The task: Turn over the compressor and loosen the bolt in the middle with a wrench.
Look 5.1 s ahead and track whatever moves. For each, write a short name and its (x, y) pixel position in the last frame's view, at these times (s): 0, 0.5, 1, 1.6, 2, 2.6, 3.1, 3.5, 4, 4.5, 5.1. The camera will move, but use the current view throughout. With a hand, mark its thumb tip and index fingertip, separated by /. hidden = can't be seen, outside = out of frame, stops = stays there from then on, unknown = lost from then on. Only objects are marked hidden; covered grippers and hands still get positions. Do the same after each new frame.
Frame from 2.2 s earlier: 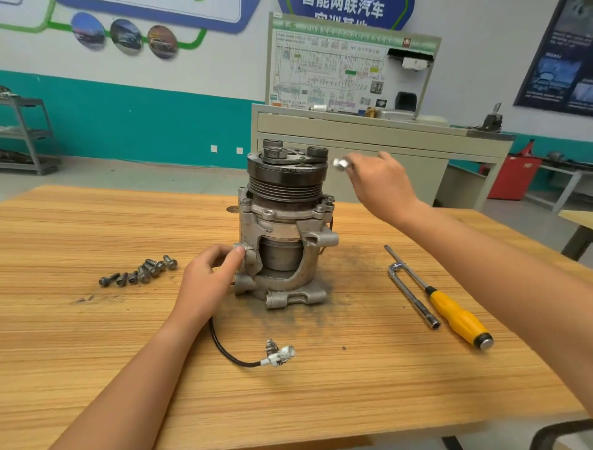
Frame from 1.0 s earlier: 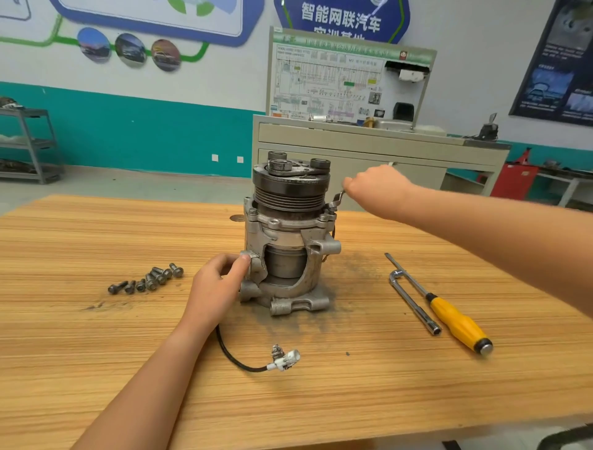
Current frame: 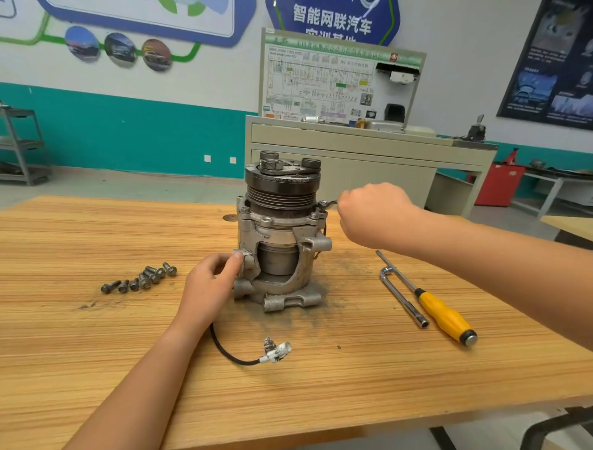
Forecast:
left hand: (238, 250)/(246, 260) (237, 252)/(245, 260) (236, 251)/(245, 258) (236, 251)/(243, 263) (235, 252)/(243, 262) (237, 252)/(240, 253) (237, 250)/(238, 249) (237, 252)/(242, 253) stops
right hand: (351, 207)/(351, 215) (357, 205)/(355, 209) (351, 201)/(355, 207) (356, 188)/(339, 183) (348, 185)/(338, 179) (365, 201)/(354, 205) (353, 202)/(351, 206) (350, 201)/(353, 211) (354, 198)/(352, 207) (355, 205)/(357, 207) (343, 187)/(324, 179)

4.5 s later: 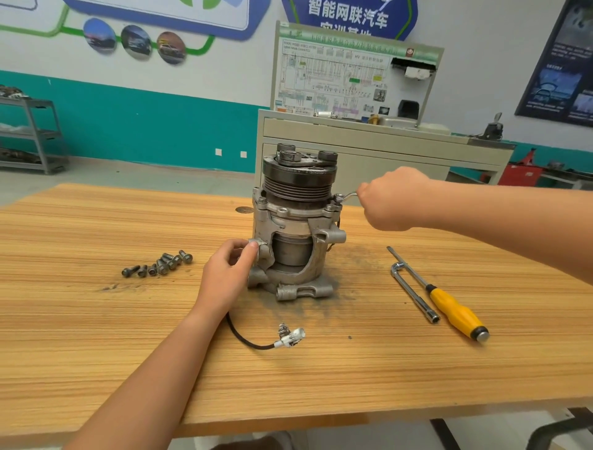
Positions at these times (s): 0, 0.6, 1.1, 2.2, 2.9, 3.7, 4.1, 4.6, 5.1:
silver offset ring wrench: (352, 194) (343, 191) (358, 197) (342, 190) (361, 207) (347, 202) (348, 197) (387, 148) (346, 202)
left hand: (253, 241)/(257, 243) (252, 241)/(259, 245) (251, 242)/(261, 244) (250, 241)/(261, 246) (254, 246)/(256, 256) stops
right hand: (370, 199)/(372, 201) (357, 181)/(339, 173) (369, 206)/(364, 209) (364, 184)/(349, 178) (386, 221)/(368, 207) (374, 216)/(363, 212) (375, 193)/(363, 193) (384, 168)/(379, 158) (373, 213)/(360, 202)

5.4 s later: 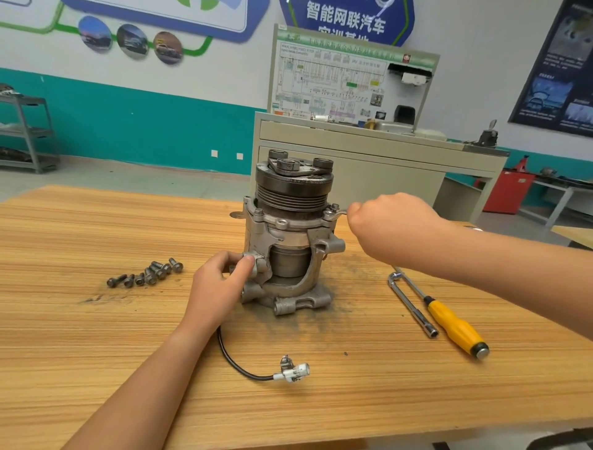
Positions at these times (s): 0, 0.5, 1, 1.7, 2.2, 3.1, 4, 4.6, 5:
silver offset ring wrench: (343, 212) (341, 204) (362, 204) (346, 201) (348, 201) (350, 203) (349, 203) (342, 201) (348, 202)
right hand: (372, 216)/(366, 224) (363, 199)/(347, 195) (376, 209)/(374, 212) (383, 212)/(366, 204) (388, 203)/(363, 188) (391, 214)/(352, 179) (373, 205)/(345, 183) (375, 202)/(365, 203) (359, 214)/(374, 218)

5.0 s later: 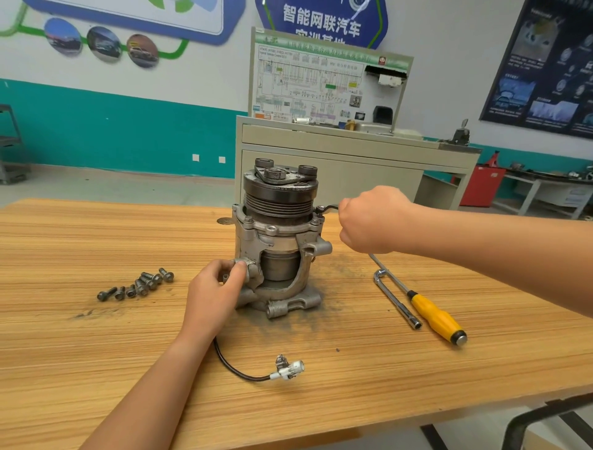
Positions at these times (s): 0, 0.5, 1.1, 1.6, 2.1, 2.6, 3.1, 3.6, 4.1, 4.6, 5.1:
silver offset ring wrench: (333, 207) (339, 203) (358, 145) (352, 203) (340, 206) (335, 208) (340, 207) (328, 200) (356, 207) (340, 212) (333, 204)
left hand: (241, 258)/(246, 269) (240, 260)/(245, 273) (241, 260)/(246, 272) (239, 261)/(236, 262) (246, 264)/(236, 258) (253, 268)/(232, 249) (252, 268)/(237, 251) (250, 269)/(237, 249) (249, 269)/(235, 249) (252, 269)/(243, 260) (252, 267)/(241, 259)
right hand: (344, 218)/(358, 220) (366, 198)/(358, 202) (353, 164)/(351, 156) (364, 210)/(359, 217) (362, 211)/(353, 215) (354, 216)/(351, 220) (352, 213)/(356, 216) (358, 204)/(343, 198) (350, 216)/(344, 204) (359, 221)/(355, 222) (358, 204)/(354, 207)

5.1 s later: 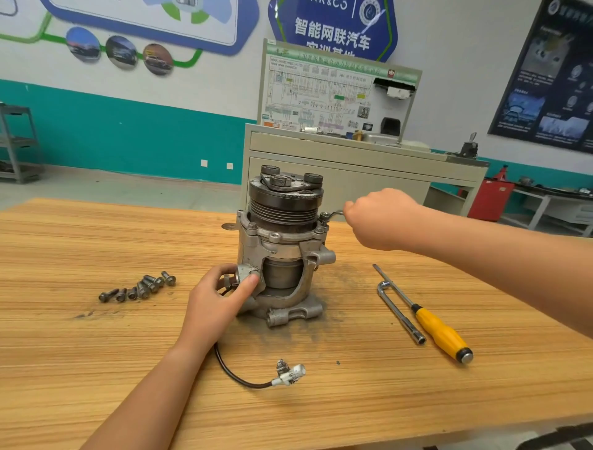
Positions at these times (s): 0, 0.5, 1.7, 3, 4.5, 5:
silver offset ring wrench: (337, 212) (338, 214) (349, 181) (345, 215) (345, 215) (325, 210)
left hand: (254, 273)/(244, 265) (253, 274)/(244, 265) (253, 274)/(244, 266) (254, 274)/(234, 253) (252, 273)/(230, 249) (254, 270)/(232, 245)
right hand: (363, 213)/(359, 217) (367, 218)/(359, 219) (349, 186)/(349, 182) (374, 217)/(358, 212) (373, 216)/(354, 208) (334, 206)/(322, 199)

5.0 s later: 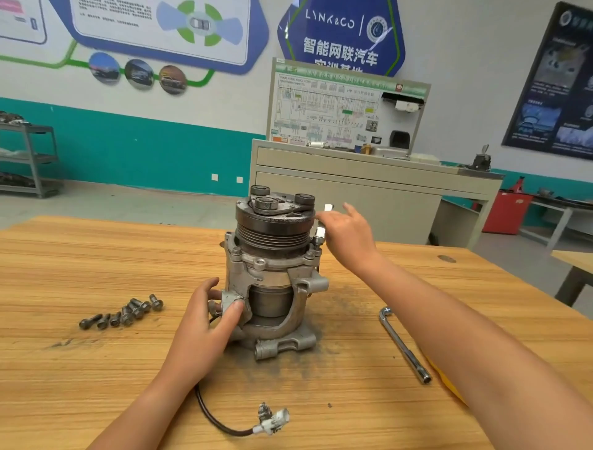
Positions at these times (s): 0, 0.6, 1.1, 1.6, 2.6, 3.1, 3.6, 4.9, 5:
silver offset ring wrench: (322, 231) (340, 241) (329, 239) (341, 235) (354, 243) (333, 237) (329, 225) (344, 249) (343, 247)
left hand: (240, 299)/(221, 270) (237, 299)/(220, 275) (239, 299)/(219, 273) (238, 302)/(215, 274) (241, 299)/(215, 273) (240, 298)/(210, 271) (242, 297)/(206, 263) (227, 307)/(222, 290) (228, 306)/(223, 287)
right hand: (331, 227)/(318, 219) (368, 257)/(349, 244) (366, 248)/(342, 226) (372, 238)/(373, 251) (365, 247)/(356, 244) (344, 253)/(349, 243) (351, 215)/(338, 210) (353, 260)/(344, 251) (355, 259)/(346, 252)

